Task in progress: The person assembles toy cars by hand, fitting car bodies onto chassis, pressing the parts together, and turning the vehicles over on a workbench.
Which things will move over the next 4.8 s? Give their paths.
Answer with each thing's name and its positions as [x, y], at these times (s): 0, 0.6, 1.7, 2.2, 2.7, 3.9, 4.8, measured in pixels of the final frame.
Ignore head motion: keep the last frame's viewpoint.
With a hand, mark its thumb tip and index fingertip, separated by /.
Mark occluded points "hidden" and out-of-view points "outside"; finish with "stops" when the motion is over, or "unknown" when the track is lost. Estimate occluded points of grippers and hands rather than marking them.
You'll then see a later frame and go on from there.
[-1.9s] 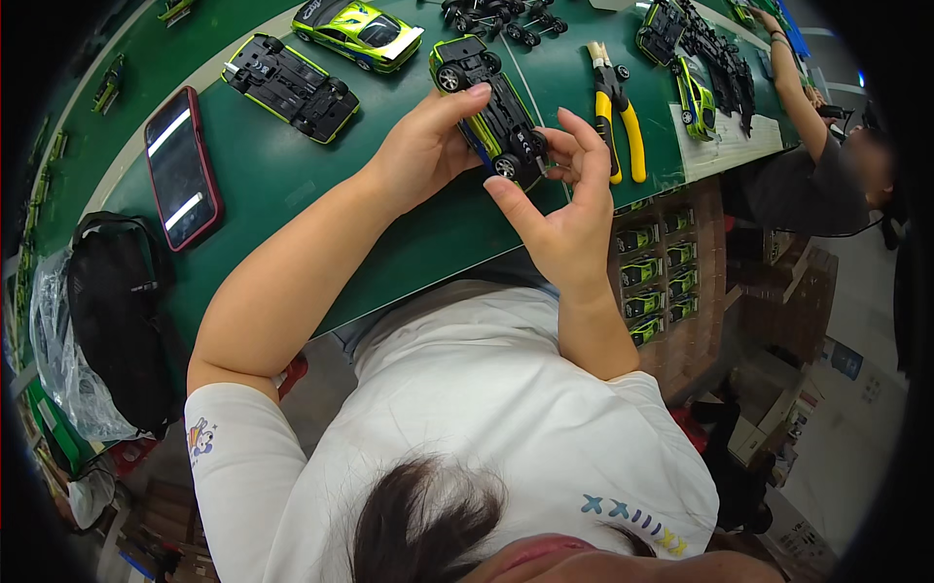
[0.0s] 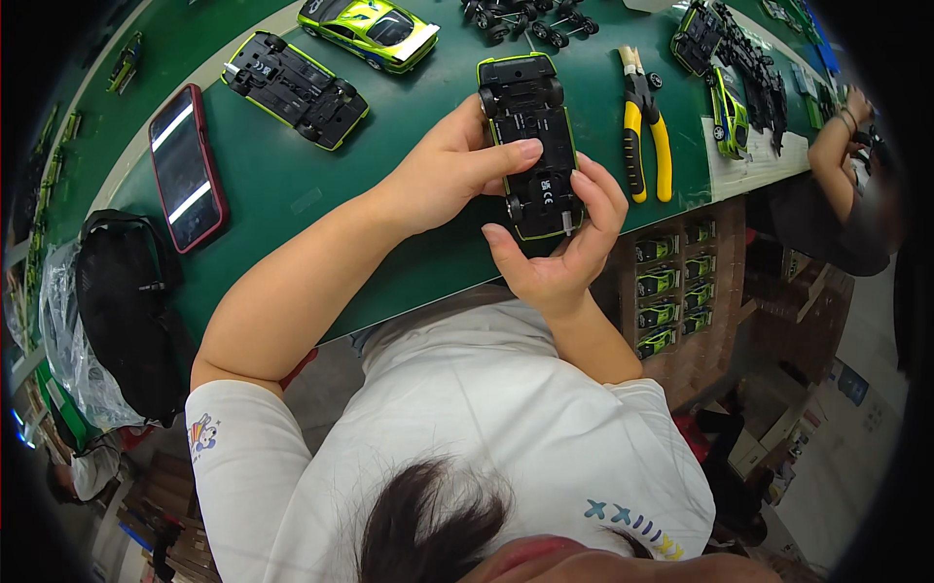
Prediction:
lime green toy car: [530, 146] [530, 128] [558, 167] [550, 160] [545, 149] [541, 178] [544, 194]
left hand: [534, 146]/[534, 110] [509, 152]/[534, 93] [537, 159]/[553, 125] [531, 152]/[538, 125] [531, 139]/[541, 116] [539, 215]/[536, 105] [556, 249]/[545, 171]
right hand: [487, 225]/[577, 175] [506, 168]/[583, 105] [570, 164]/[563, 133] [562, 154]/[557, 126] [708, 262]/[641, 146] [520, 220]/[655, 104] [516, 248]/[643, 156]

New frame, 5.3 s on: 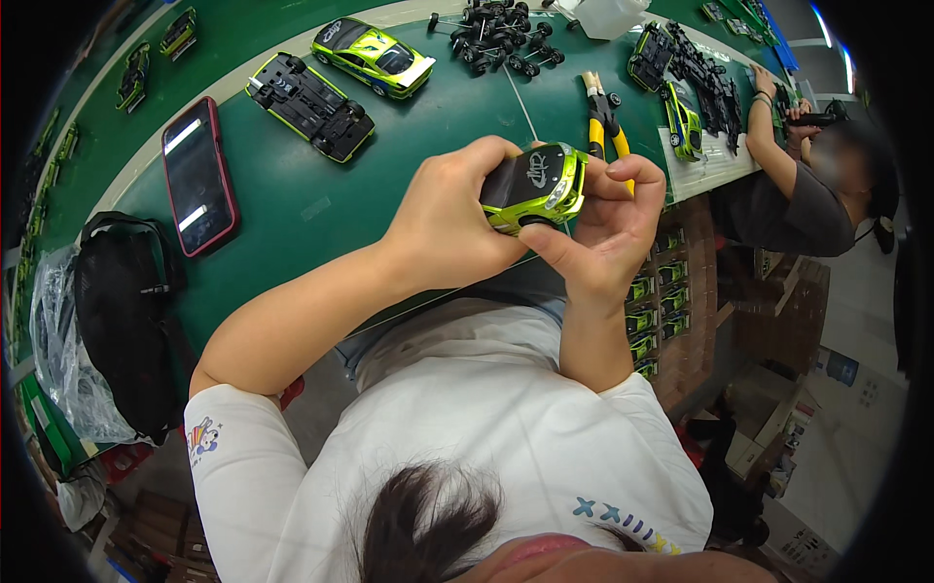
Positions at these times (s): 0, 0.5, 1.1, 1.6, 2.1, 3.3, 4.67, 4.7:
lime green toy car: [528, 189] [522, 178] [515, 175] [509, 183] [501, 204] [510, 164] [455, 144] [454, 145]
left hand: [527, 228]/[517, 176] [519, 209]/[502, 160] [519, 210]/[507, 156] [507, 204]/[510, 145] [532, 240]/[528, 164] [503, 186]/[512, 138] [486, 145]/[479, 127] [485, 143]/[477, 126]
right hand: [518, 233]/[606, 163] [505, 218]/[594, 159] [495, 217]/[592, 160] [484, 232]/[584, 180] [465, 244]/[574, 196] [479, 211]/[579, 157] [472, 203]/[529, 163] [470, 201]/[528, 166]

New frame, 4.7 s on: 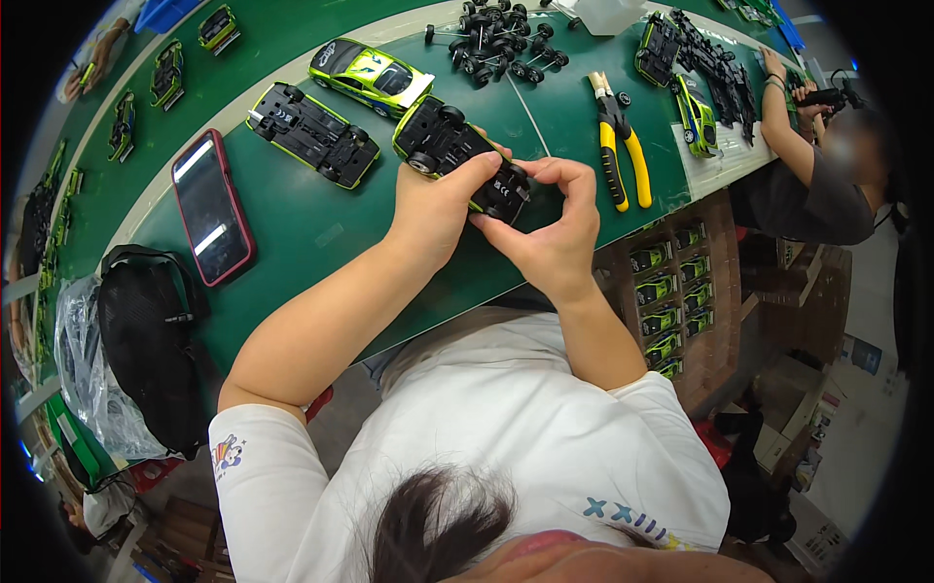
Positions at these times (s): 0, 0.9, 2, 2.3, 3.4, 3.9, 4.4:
left hand: [492, 157]/[483, 139] [485, 158]/[475, 139] [488, 156]/[475, 135] [483, 148]/[480, 129] [357, 110]/[498, 150] [341, 115]/[498, 152] [344, 115]/[493, 150]
right hand: [482, 216]/[538, 178] [488, 221]/[540, 184] [485, 222]/[534, 193] [484, 246]/[535, 200] [659, 282]/[554, 207] [625, 288]/[545, 169] [606, 295]/[528, 184]

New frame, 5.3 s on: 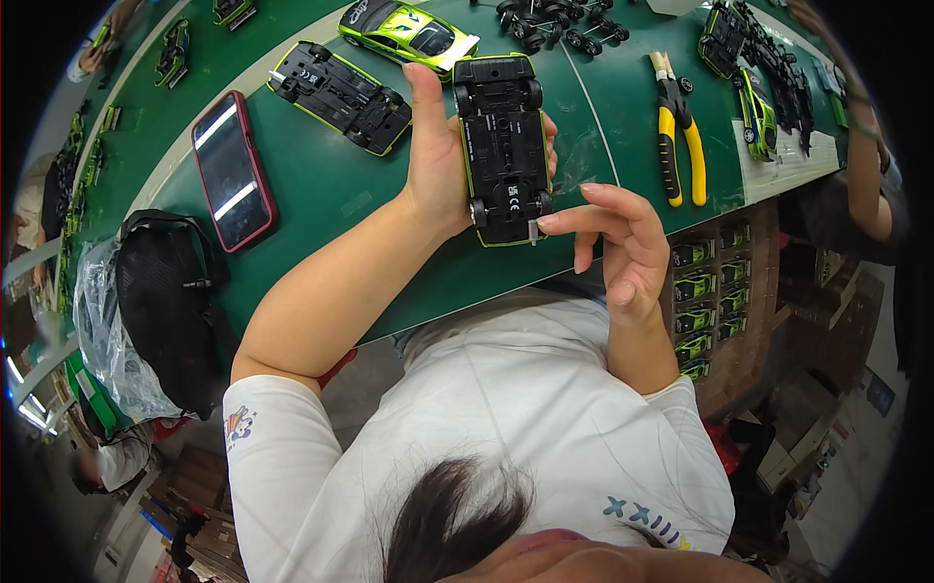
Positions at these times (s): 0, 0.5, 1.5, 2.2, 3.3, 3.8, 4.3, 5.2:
lime green toy car: [506, 142] [510, 136] [551, 198] [550, 202] [537, 191] [541, 165] [540, 175] [557, 208]
right hand: [624, 304]/[584, 181] [504, 244]/[604, 143] [564, 234]/[607, 152] [572, 233]/[601, 154] [536, 295]/[570, 173] [610, 219]/[627, 129] [595, 210]/[644, 111] [572, 179]/[607, 148]

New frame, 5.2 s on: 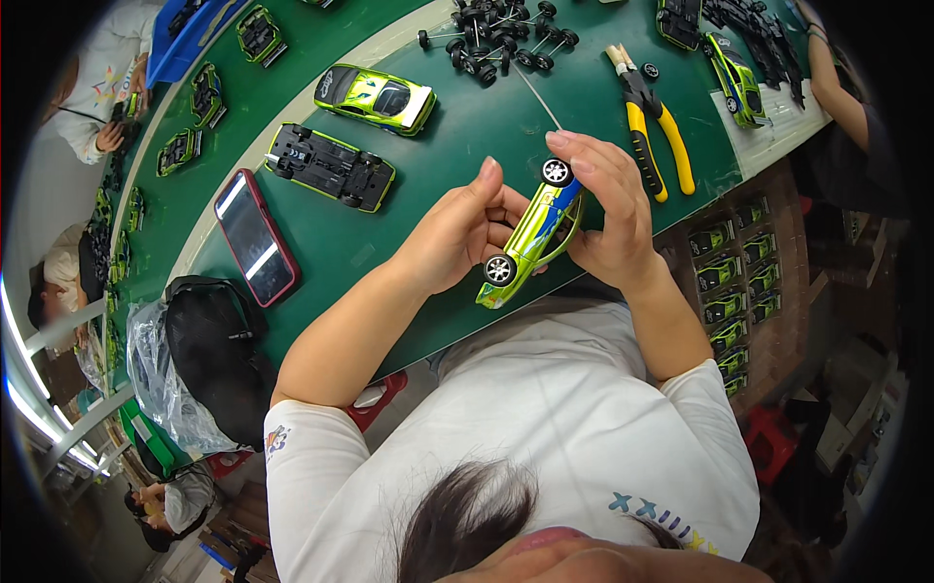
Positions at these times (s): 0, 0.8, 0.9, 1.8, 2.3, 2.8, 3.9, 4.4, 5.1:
lime green toy car: [537, 230] [534, 182] [534, 182] [544, 187] [523, 157] [572, 41] [579, 52] [580, 116] [652, 42]
left hand: [478, 157]/[542, 205] [459, 150]/[529, 192] [459, 151]/[532, 186] [491, 166]/[515, 153] [498, 162]/[478, 119] [591, 377]/[527, 185] [602, 400]/[540, 208] [526, 396]/[363, 178] [612, 411]/[612, 259]
right hand: [549, 198]/[562, 167] [553, 237]/[553, 204] [554, 237]/[552, 204] [554, 249]/[555, 189] [521, 236]/[530, 179] [593, 115]/[559, 99] [648, 156]/[586, 126] [625, 170]/[577, 140] [695, 99]/[639, 66]

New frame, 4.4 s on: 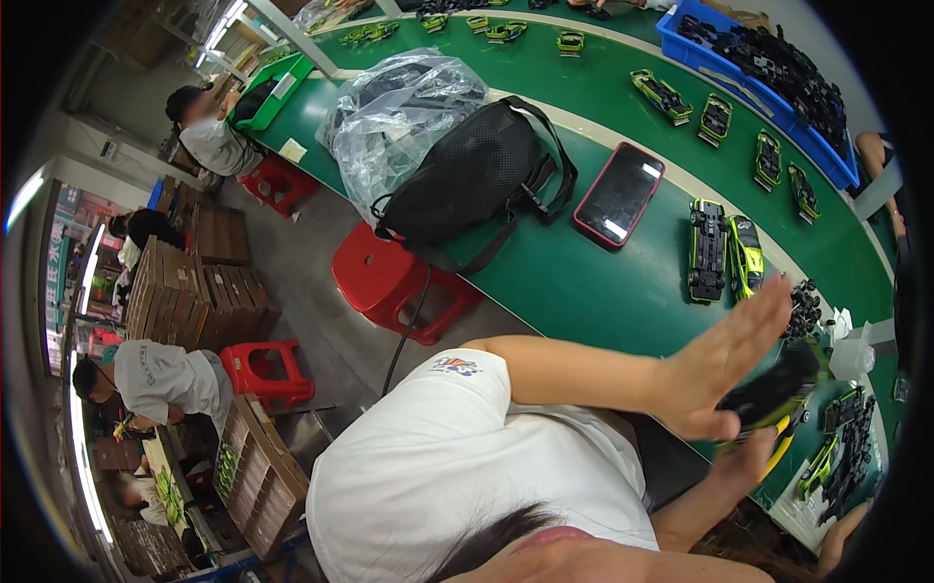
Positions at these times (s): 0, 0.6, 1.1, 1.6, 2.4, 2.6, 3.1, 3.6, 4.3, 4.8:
lime green toy car: [773, 391] [825, 401] [795, 396] [739, 402] [783, 365] [825, 343] [833, 396] [763, 374] [753, 372] [753, 369]
left hand: [723, 450]/[784, 322] [658, 520]/[744, 450] [729, 454]/[787, 326] [749, 439]/[798, 295] [752, 435]/[792, 299] [689, 497]/[762, 400] [692, 511]/[755, 455] [636, 537]/outside [700, 476]/[736, 551] outside
right hand: [759, 432]/[758, 397] [809, 441]/[810, 404] [780, 440]/[783, 406] [725, 442]/[731, 397] [836, 382]/[816, 350] [836, 361]/[814, 329] [817, 382]/[796, 340] [760, 406]/[754, 367] [750, 402]/[738, 363] [746, 392]/[736, 368]

